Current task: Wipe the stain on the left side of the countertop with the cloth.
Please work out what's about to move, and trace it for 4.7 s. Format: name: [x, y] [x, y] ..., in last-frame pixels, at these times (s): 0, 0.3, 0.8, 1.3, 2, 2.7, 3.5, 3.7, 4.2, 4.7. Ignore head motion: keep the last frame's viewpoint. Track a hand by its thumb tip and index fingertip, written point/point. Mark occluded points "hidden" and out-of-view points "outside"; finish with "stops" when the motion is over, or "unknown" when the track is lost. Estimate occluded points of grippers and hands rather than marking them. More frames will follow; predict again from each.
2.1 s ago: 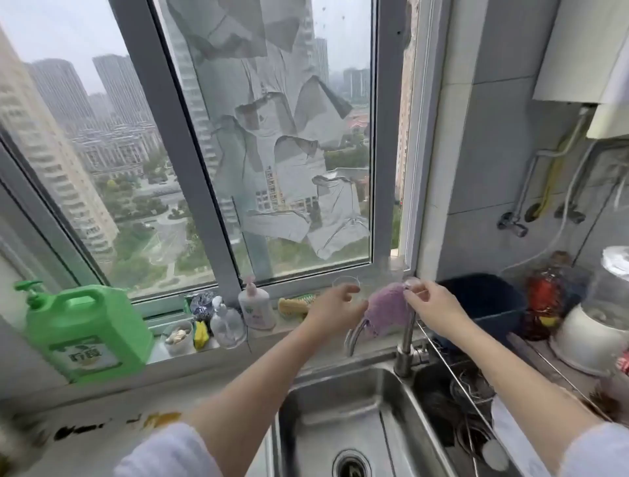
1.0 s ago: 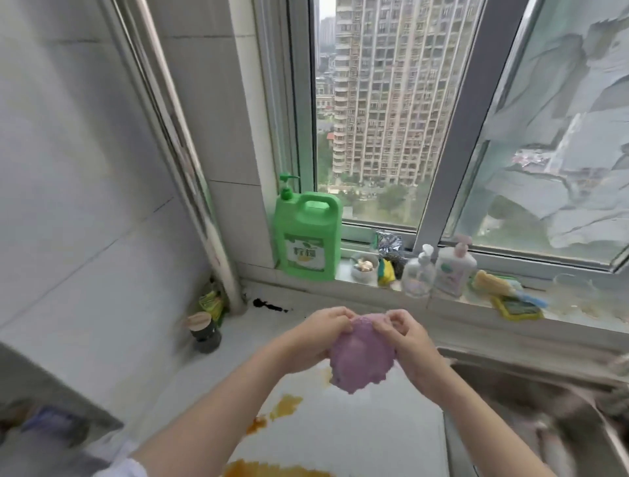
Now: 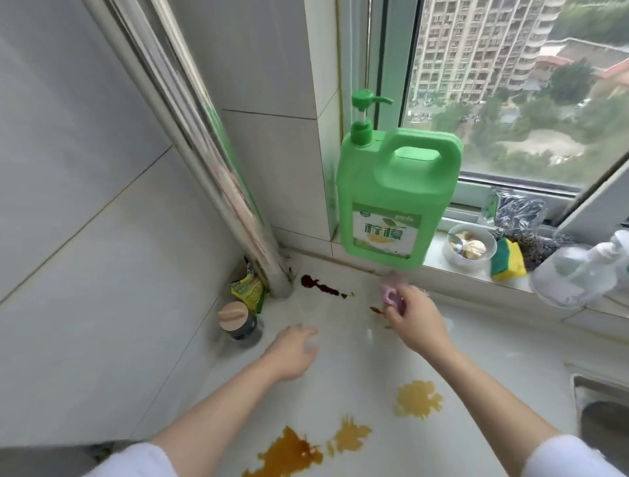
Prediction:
pink cloth: [393, 295] [337, 277] [318, 274] [313, 275] [327, 287] [336, 290] [308, 275] [301, 269] [332, 326] [391, 300]
left hand: [314, 343]/[317, 323] [302, 350]/[316, 313] stops
right hand: [392, 306]/[396, 310] [334, 292]/[329, 288] [328, 285]/[318, 275] [323, 282]/[316, 278] [336, 297]/[323, 290] [336, 311]/[327, 297] [311, 292]/[302, 285] [296, 278]/[288, 270] [338, 348]/[325, 339] [383, 312]/[383, 308]

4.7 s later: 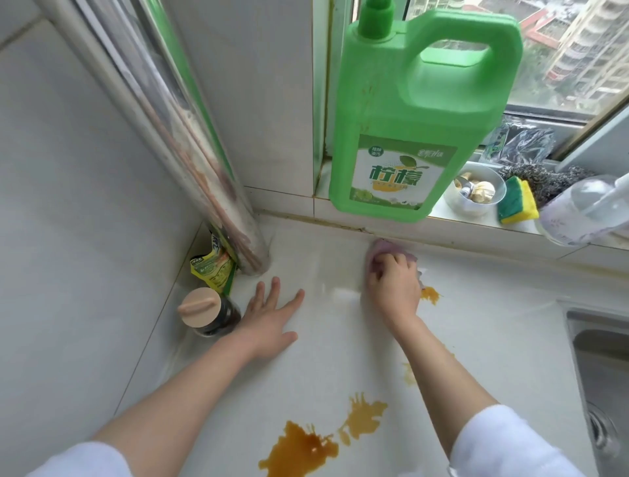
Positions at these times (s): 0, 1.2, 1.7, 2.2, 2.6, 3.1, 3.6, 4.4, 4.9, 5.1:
pink cloth: [387, 260] [385, 309] [445, 288] [532, 291] [549, 293] [545, 314] [509, 368] [491, 331] [458, 312] [370, 378]
left hand: [293, 331]/[301, 288] [327, 336]/[336, 286] stops
right hand: [380, 274]/[378, 269] [395, 334]/[378, 324] [451, 306]/[437, 299] [524, 305]/[517, 292] [545, 307]/[532, 299] [530, 328]/[525, 316] [492, 386]/[487, 373] [472, 338]/[468, 326] [437, 329]/[431, 315] [387, 408]/[371, 403]

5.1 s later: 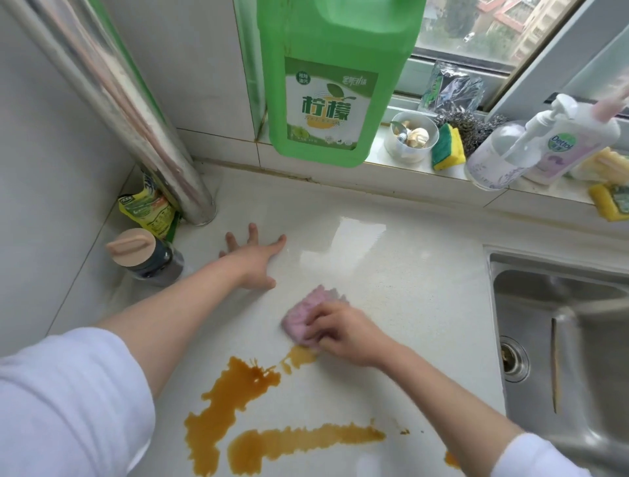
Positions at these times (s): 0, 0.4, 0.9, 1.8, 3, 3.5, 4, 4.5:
pink cloth: [311, 315] [299, 288] [244, 300] [212, 272] [195, 248] [190, 237] [253, 249] [266, 270]
spice jar with beige lid: [144, 256] [144, 256] [144, 256] [158, 252] [132, 330] [132, 330] [133, 335] [189, 264]
green and yellow seasoning packet: [150, 208] [150, 208] [150, 208] [150, 208] [127, 162] [144, 202] [156, 211] [156, 211]
left hand: [273, 282]/[284, 236] [270, 281]/[276, 242] [213, 306]/[216, 265] [164, 266]/[141, 228] [100, 201]/[112, 156] [118, 229]/[131, 198] [141, 314]/[133, 289] [178, 275]/[185, 239]
right hand: [325, 339]/[311, 336] [300, 322]/[281, 310] [261, 322]/[245, 325] [223, 290]/[208, 287] [194, 276]/[179, 259] [172, 261]/[162, 256] [246, 278]/[233, 265] [263, 297]/[247, 277]

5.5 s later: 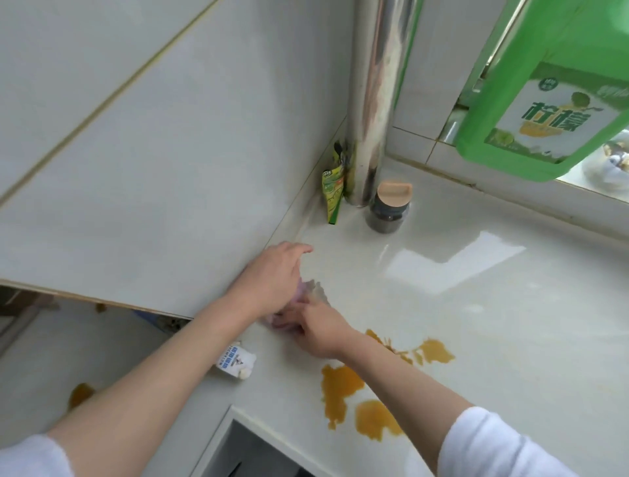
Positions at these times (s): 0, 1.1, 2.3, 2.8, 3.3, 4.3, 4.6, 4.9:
pink cloth: [298, 303] [468, 325] [282, 346] [301, 379] [369, 374] [452, 375] [393, 342] [319, 355]
left hand: [294, 258]/[309, 246] [307, 297]/[330, 278] [250, 338]/[263, 289] [241, 351]/[272, 304] [232, 349]/[277, 318] [283, 350]/[308, 305] [282, 348]/[308, 305] [278, 345]/[307, 305]
right hand: [293, 329]/[276, 329] [469, 342]/[451, 328] [276, 377]/[254, 370] [310, 397]/[287, 395] [366, 397]/[350, 376] [425, 375]/[426, 362] [384, 359]/[377, 346] [318, 387]/[306, 381]

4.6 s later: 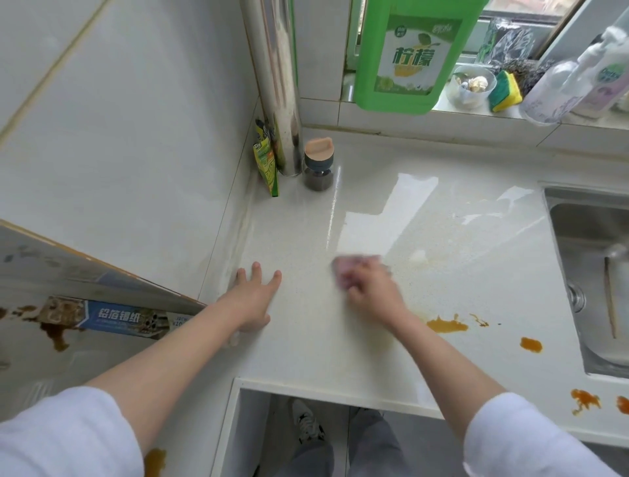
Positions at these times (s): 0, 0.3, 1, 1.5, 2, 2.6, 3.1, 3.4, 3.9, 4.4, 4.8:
pink cloth: [356, 271] [299, 303] [460, 293] [469, 317] [448, 324] [384, 302] [397, 270] [390, 236] [402, 225] [455, 251] [482, 248]
left hand: [265, 312]/[276, 269] [261, 310]/[275, 269] [274, 309]/[274, 270] [338, 317]/[342, 275] [357, 286]/[358, 270] [351, 272]/[345, 269] [337, 242]/[344, 235] [342, 241]/[345, 232] [354, 252]/[344, 235] [410, 274]/[405, 227] [410, 274]/[404, 224]
right hand: [353, 288]/[344, 281] [306, 329]/[295, 329] [441, 301]/[437, 292] [448, 324]/[444, 314] [425, 339]/[419, 326] [394, 330]/[372, 323] [409, 290]/[389, 289] [379, 261]/[367, 241] [401, 251]/[383, 241] [467, 276]/[447, 270] [479, 274]/[463, 266]

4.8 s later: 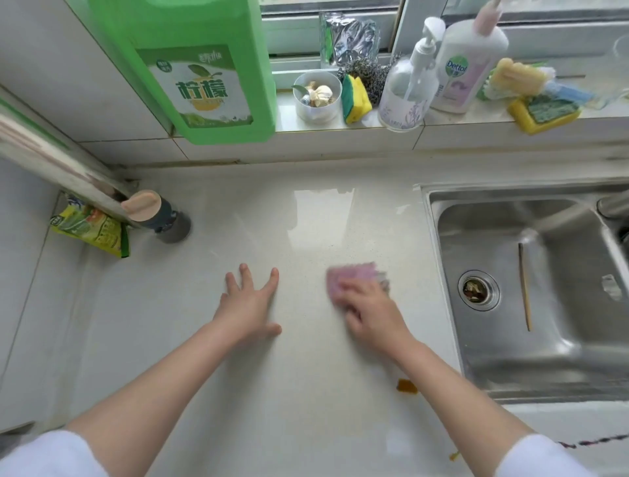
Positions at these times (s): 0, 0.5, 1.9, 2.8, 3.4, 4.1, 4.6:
pink cloth: [356, 282] [357, 347] [353, 440] [454, 449] [589, 421] [510, 434] [447, 431]
left hand: [280, 325]/[273, 266] [279, 325]/[274, 271] [311, 392]/[312, 327] [399, 439]/[387, 376] stops
right hand: [352, 315]/[338, 305] [366, 373]/[350, 373] [353, 473]/[342, 470] outside/[444, 476] [594, 450]/[571, 427] [509, 461]/[490, 444] [443, 469]/[424, 448]

